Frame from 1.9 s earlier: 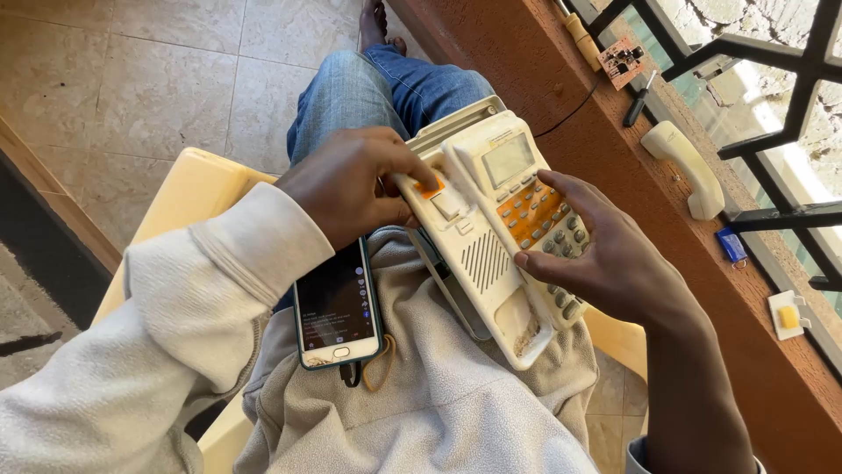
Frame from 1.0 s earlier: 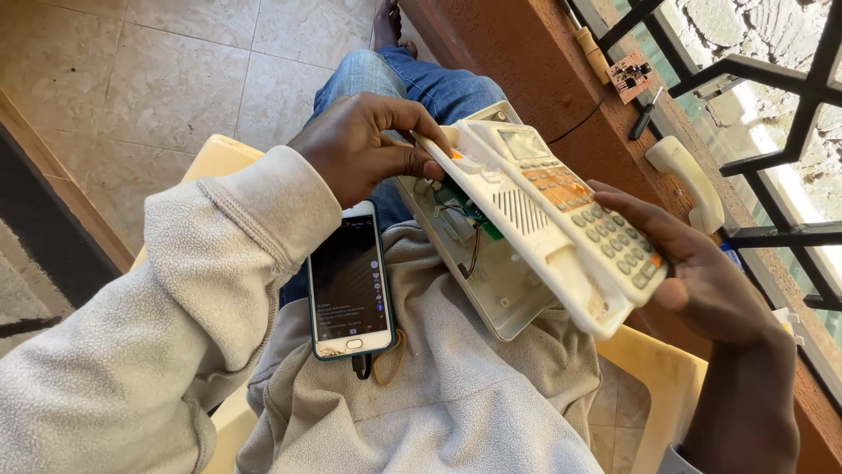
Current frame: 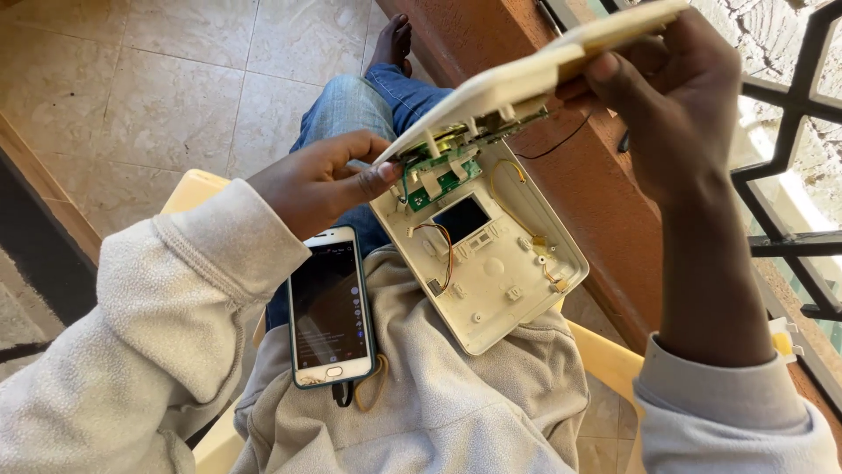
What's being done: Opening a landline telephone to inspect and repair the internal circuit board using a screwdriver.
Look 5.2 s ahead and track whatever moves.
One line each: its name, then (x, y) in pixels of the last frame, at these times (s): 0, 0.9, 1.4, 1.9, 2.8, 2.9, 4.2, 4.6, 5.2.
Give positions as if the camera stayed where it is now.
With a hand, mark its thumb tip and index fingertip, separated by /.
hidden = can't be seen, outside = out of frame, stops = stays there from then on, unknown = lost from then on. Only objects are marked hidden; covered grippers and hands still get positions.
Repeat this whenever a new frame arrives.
cream telephone keypad cover with circuit board: (526, 86) (443, 79) (432, 95) (413, 98) (421, 106) (420, 107) (444, 121) (408, 110) (438, 121)
red and black wire with white connector: (447, 241) (447, 241) (447, 241) (444, 243) (463, 259) (465, 262) (431, 223) (465, 261) (429, 220)
left hand: (395, 171)/(408, 173) (408, 165)/(392, 167) (410, 149)/(400, 169) (395, 146)/(394, 162) (402, 152)/(404, 161) (402, 151)/(403, 165) (420, 182)/(416, 189) (382, 164)/(396, 157) (410, 182)/(413, 188)
right hand: (590, 64)/(606, 46) (505, 19)/(500, 8) (474, 285)/(440, 271) (452, 285)/(446, 267) (432, 244)/(438, 229) (440, 247)/(439, 229) (424, 224)/(421, 220) (435, 241)/(432, 225) (425, 226)/(427, 216)

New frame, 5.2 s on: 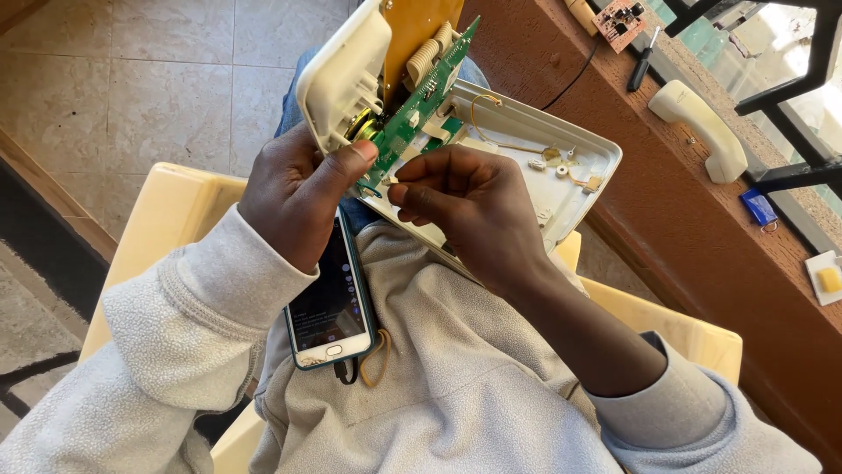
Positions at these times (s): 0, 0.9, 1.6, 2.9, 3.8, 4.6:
cream telephone keypad cover with circuit board: (388, 72) (411, 83) (411, 82) (373, 97) (353, 105) (376, 101)
cream telephone bottom casing: (516, 165) (516, 165) (516, 165) (521, 151) (502, 138) (481, 140)
red and black wire with white connector: (397, 184) (388, 191) (418, 214) (406, 203) (400, 203) hidden
left hand: (367, 144)/(374, 151) (384, 154)/(396, 146) (388, 156)/(394, 158) (379, 217)/(394, 178) (384, 173)/(389, 147) (396, 174)/(349, 79)
right hand: (392, 191)/(395, 180) (393, 194)/(394, 192) (396, 184)/(388, 189) (413, 186)/(419, 197) (403, 194)/(416, 203) (410, 214)/(411, 206)

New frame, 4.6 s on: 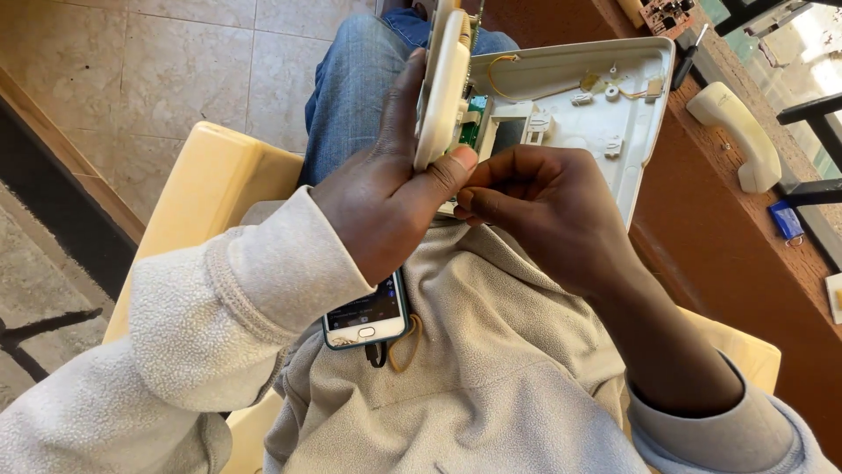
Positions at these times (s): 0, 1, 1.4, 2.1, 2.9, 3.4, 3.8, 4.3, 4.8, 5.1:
cream telephone keypad cover with circuit board: (447, 72) (453, 78) (454, 76) (447, 75) (439, 74) (438, 77) (442, 76) (459, 80) (493, 90) (526, 89)
cream telephone bottom casing: (553, 125) (570, 131) stops
red and black wire with white connector: hidden hidden hidden (463, 195) (498, 195) (492, 196) (501, 197) hidden hidden hidden
left hand: (463, 154)/(416, 47) (470, 154)/(420, 56) (468, 159)/(427, 54) (464, 151)/(426, 44) (457, 144)/(425, 44) (456, 142)/(437, 51) (458, 142)/(421, 40) (470, 151)/(434, 50) (517, 190)/(466, 66) (481, 193)/(479, 139)
right hand: (461, 199)/(461, 190) (451, 198)/(459, 199) (459, 194)/(456, 189) (475, 202)/(458, 180) (461, 187)/(464, 184) (457, 188)/(456, 185) (457, 186)/(454, 177) (458, 183)/(459, 183) (463, 209)/(471, 176) (492, 176)/(487, 152)

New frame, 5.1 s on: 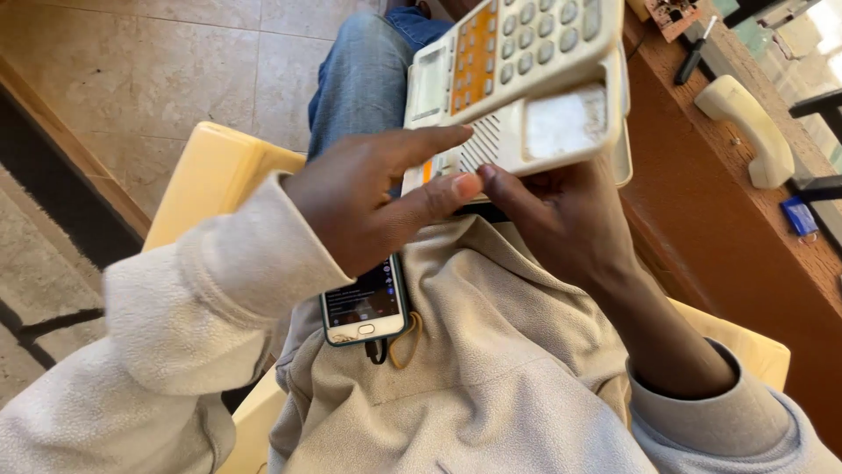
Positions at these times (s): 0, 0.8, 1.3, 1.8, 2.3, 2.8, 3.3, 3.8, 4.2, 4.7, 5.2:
white smartphone in blue case: (360, 287) (353, 264) (353, 263) (356, 269) (374, 309) (367, 301) (372, 297) stops
left hand: (470, 187)/(471, 133) (344, 203)/(370, 159) (363, 214)/(368, 161) (397, 186)/(368, 188) (410, 225)/(381, 225) (396, 205)/(369, 227) (377, 308)/(398, 203) (377, 300)/(399, 203) (388, 235)/(387, 200) (374, 283)/(393, 210) (382, 221)/(393, 212)
right hand: (485, 170)/(480, 147) (500, 163)/(492, 144) (499, 164)/(493, 149) (532, 146)/(519, 142) (552, 146)/(534, 139) (556, 145)/(538, 136) (554, 145)/(534, 135) (553, 143)/(533, 141) (550, 146)/(534, 138) stops

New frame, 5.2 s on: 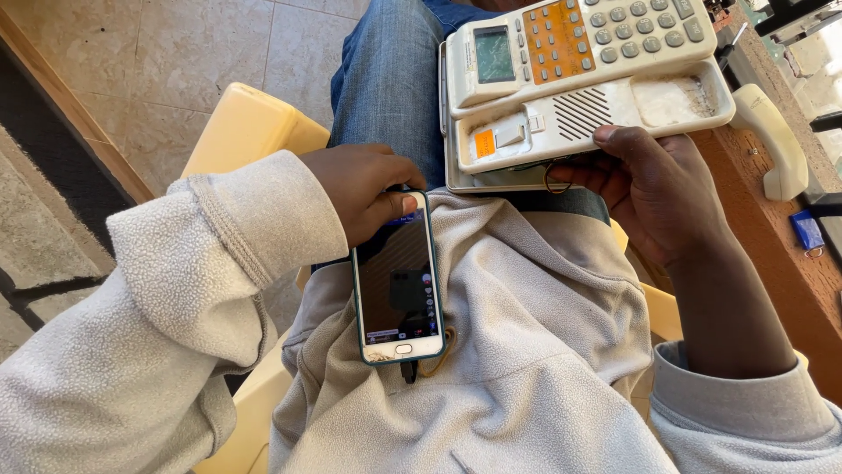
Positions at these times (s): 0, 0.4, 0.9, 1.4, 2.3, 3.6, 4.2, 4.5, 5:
cream telephone keypad cover with circuit board: (587, 72) (587, 72) (587, 73) (588, 74) (595, 49) outside (468, 33) (452, 75) (447, 139)
cream telephone bottom casing: (510, 180) (510, 180) (510, 180) (510, 180) (510, 180) (633, 28) outside outside (624, 76)
left hand: (413, 202)/(422, 194) (413, 202)/(421, 195) (407, 254)/(422, 191) (402, 266)/(424, 191) (534, 19)/outside outside outside outside outside
right hand: (600, 135)/(579, 122) (601, 134)/(578, 120) (600, 135)/(578, 121) (601, 133)/(580, 120) (583, 127)/(560, 141) (703, 36)/outside outside outside (750, 120)/(763, 69)

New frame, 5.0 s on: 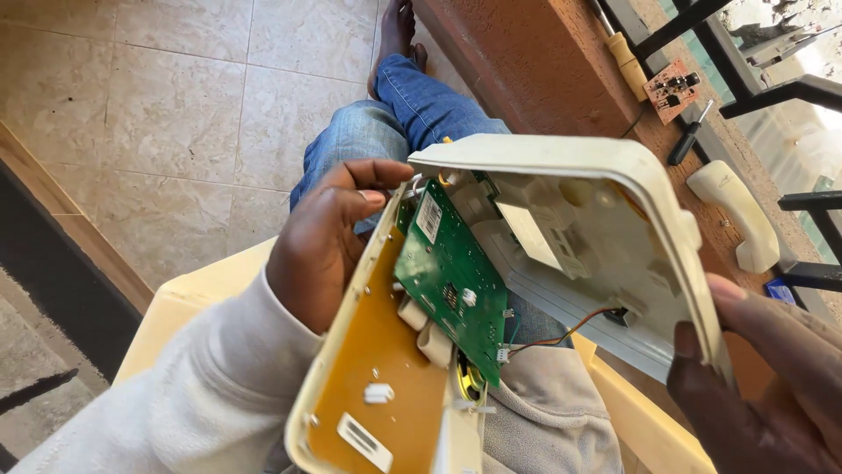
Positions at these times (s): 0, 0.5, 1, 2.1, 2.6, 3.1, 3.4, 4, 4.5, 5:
cream telephone keypad cover with circuit board: (395, 349) (474, 358) (551, 381) (549, 392) (538, 396) (531, 397) (537, 398) (539, 401) (552, 411) (550, 409)
cream telephone bottom casing: (579, 244) (640, 295) (688, 312) (599, 286) (596, 279) (602, 291) (609, 288) (610, 285) (609, 288) (600, 296)
orange and yellow wire: (487, 141) (487, 141) (487, 141) (487, 141) (487, 141) (487, 141) (519, 305) (534, 326) (532, 343) (538, 333)
left hand: (373, 206)/(403, 174) (444, 336)/(493, 292) (531, 354)/(571, 341) (528, 375)/(495, 325) (522, 379)/(503, 340) (527, 402)/(502, 360) (530, 397)/(510, 360) (533, 411)/(520, 361) (554, 385)/(532, 359) (559, 371)/(535, 368)
right hand: (696, 340)/(708, 285) (706, 387)/(752, 354) (687, 404)/(765, 319) (642, 348)/(645, 325) (557, 355)/(547, 307) (572, 399)/(567, 341) (599, 371)/(556, 318) (567, 368)/(561, 336) (580, 405)/(557, 383) (565, 395)/(555, 372)

